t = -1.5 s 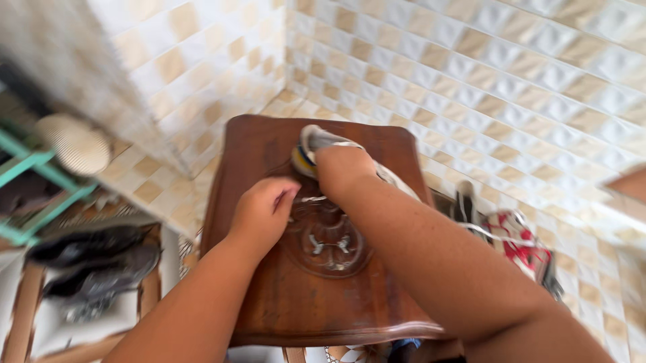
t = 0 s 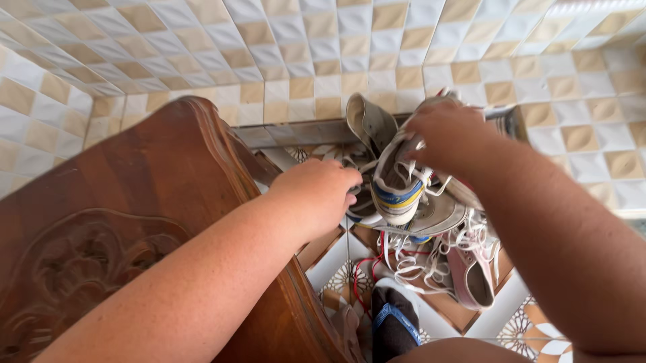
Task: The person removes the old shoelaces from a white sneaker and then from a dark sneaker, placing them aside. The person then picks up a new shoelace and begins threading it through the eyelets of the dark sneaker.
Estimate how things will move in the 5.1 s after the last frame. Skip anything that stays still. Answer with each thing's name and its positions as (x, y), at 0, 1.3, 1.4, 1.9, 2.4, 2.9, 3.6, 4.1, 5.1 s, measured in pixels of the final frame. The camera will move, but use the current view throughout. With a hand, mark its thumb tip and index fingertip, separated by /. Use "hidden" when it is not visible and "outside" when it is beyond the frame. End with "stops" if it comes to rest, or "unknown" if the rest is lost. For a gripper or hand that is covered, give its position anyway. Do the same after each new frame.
white sneaker with blue and yellow trim: (406, 166) (456, 187) (456, 187) (456, 187) (436, 202) (525, 219) (525, 249) (467, 278) (472, 241)
white shoelace: (365, 168) (391, 184) (392, 185) (397, 193) (398, 197) (407, 214) (400, 218) (401, 224) (404, 236)
left hand: (351, 200)/(353, 189) (362, 204)/(361, 188) (364, 207)/(363, 190) (371, 208)/(367, 192) (363, 208)/(361, 194) (366, 212)/(363, 201) (370, 208)/(364, 197) (379, 193)/(386, 174) (412, 205)/(431, 183)
right hand: (410, 162)/(407, 134) (460, 199)/(489, 185) (443, 213)/(478, 174) (496, 179)/(495, 174) (439, 264)/(437, 243) (620, 231)/(564, 212) (585, 288)/(560, 274) outside/(544, 341) (493, 316)/(502, 303)

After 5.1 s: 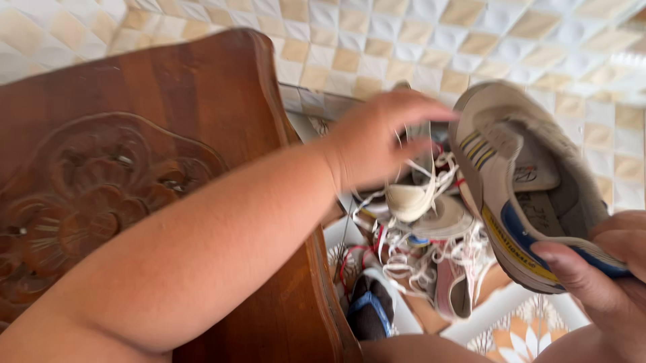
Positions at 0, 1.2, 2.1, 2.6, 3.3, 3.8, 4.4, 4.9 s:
white sneaker with blue and yellow trim: (525, 187) (110, 206) outside stops
dark grey sneaker: hidden (267, 190) (290, 198) (241, 210) (151, 282) (88, 239) outside outside
black shoelace: hidden hidden hidden hidden (247, 254) (247, 227) (195, 275) (142, 316)
left hand: (442, 146)/(468, 116) (177, 232)/(180, 212) (280, 176)/(291, 152) (253, 214)/(258, 204) (230, 225)/(212, 201) (168, 218)/(130, 212) (159, 346)/(58, 302) (86, 344)/(54, 350)
right hand: (541, 272)/(556, 259) (428, 319)/(449, 298) outside/(444, 340) outside/(474, 350) (334, 277)/(352, 229) (262, 249)/(243, 218) (224, 279)/(201, 261) (210, 302)/(193, 280)

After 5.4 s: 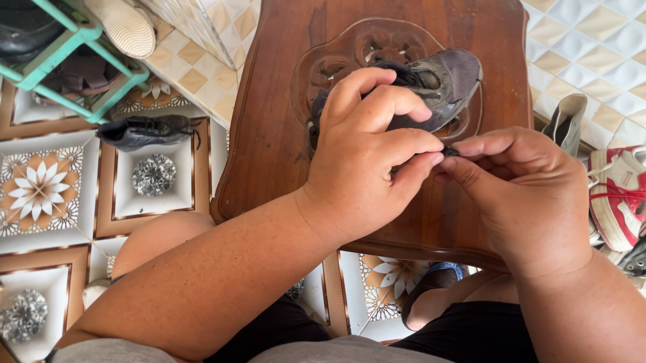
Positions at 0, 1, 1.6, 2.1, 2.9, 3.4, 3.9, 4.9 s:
black shoelace: (448, 152) (430, 158) (428, 163) (425, 163) (442, 157) (442, 154) (441, 155) (429, 159)
left hand: (436, 151)/(433, 147) (413, 156)/(402, 160) (420, 164)/(410, 165) (423, 170)/(406, 172) (428, 162)/(418, 159) (433, 164)/(427, 165) (431, 163)/(428, 160) (416, 162)/(407, 162)
right hand: (452, 162)/(460, 151) (449, 160)/(447, 146) (429, 163)/(435, 158) (421, 168)/(434, 163) (452, 160)/(459, 158) (450, 151)/(465, 165) (441, 155)/(458, 168) (436, 164)/(447, 166)

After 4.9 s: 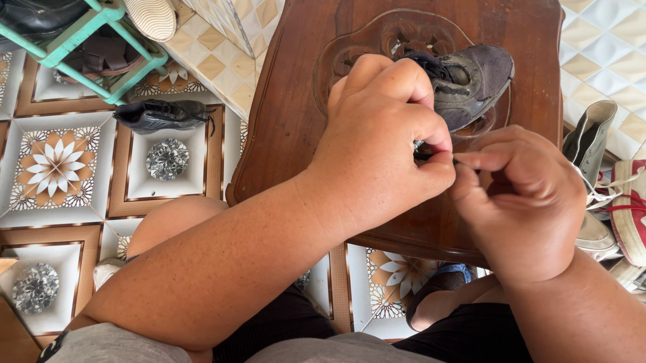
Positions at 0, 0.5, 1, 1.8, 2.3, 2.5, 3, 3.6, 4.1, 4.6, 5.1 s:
black shoelace: (454, 160) (437, 155) (447, 166) (476, 154) (471, 157) (468, 153) (455, 163) (448, 170) (451, 178) (461, 176) (461, 153)
left hand: (441, 163)/(431, 162) (432, 173)/(420, 151) (443, 183)/(429, 172) (463, 163)/(458, 158) (460, 162)/(456, 152) (457, 158)/(450, 151) (442, 160)/(437, 158) (434, 172)/(427, 166) (436, 183)/(437, 159) (451, 187)/(444, 174) (440, 144)/(446, 142)
right hand: (460, 166)/(472, 169) (436, 173)/(444, 158) (424, 156)/(460, 174) (478, 153)/(497, 166) (478, 162)/(486, 167) (484, 157)/(490, 153) (457, 163)/(476, 165) (450, 179)/(465, 163) (452, 187)/(465, 176) (460, 164)/(469, 173) (477, 175)/(477, 159)

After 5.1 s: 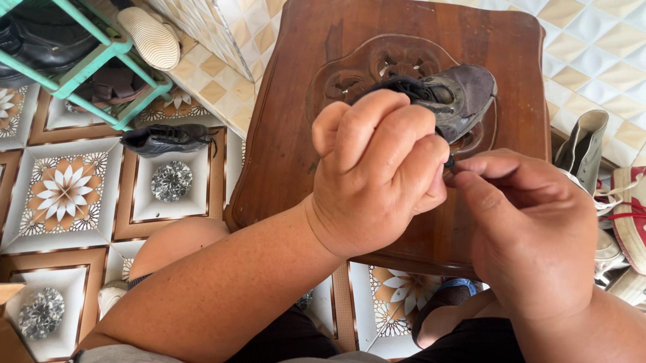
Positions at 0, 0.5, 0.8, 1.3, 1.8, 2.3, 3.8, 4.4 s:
black shoelace: (450, 162) (456, 165) (455, 168) (430, 154) (436, 164) (451, 158) (433, 161) (443, 159)
left hand: (428, 155)/(433, 153) (445, 159)/(442, 158) (453, 169)/(440, 160) (424, 160)/(416, 151) (428, 172)/(419, 166) (438, 169)/(430, 167) (423, 166)/(411, 161) (435, 169)/(425, 165)
right hand: (469, 183)/(468, 167) (462, 174)/(459, 161) (455, 175)/(453, 165) (464, 172)/(476, 155) (444, 172)/(446, 162) (444, 171)/(468, 168) (450, 175)/(461, 163) (447, 163)/(455, 159)

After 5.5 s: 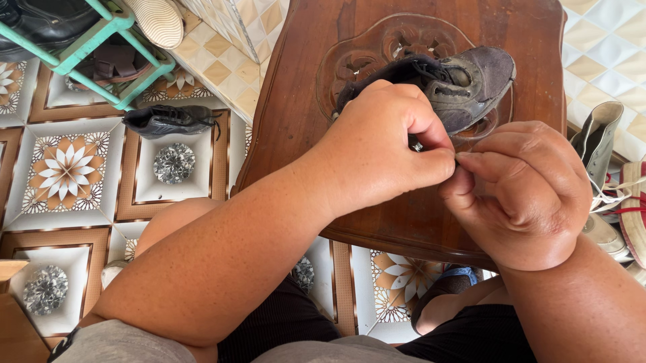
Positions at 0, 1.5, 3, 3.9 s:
black shoelace: (455, 158) (461, 166) (455, 173) (453, 179)
left hand: (447, 164)/(440, 160) (453, 175)/(452, 155) (456, 170)/(451, 159) (438, 176)/(443, 169)
right hand: (441, 151)/(465, 158) (472, 167)/(476, 165) (465, 168)/(465, 160) (459, 179)/(465, 167)

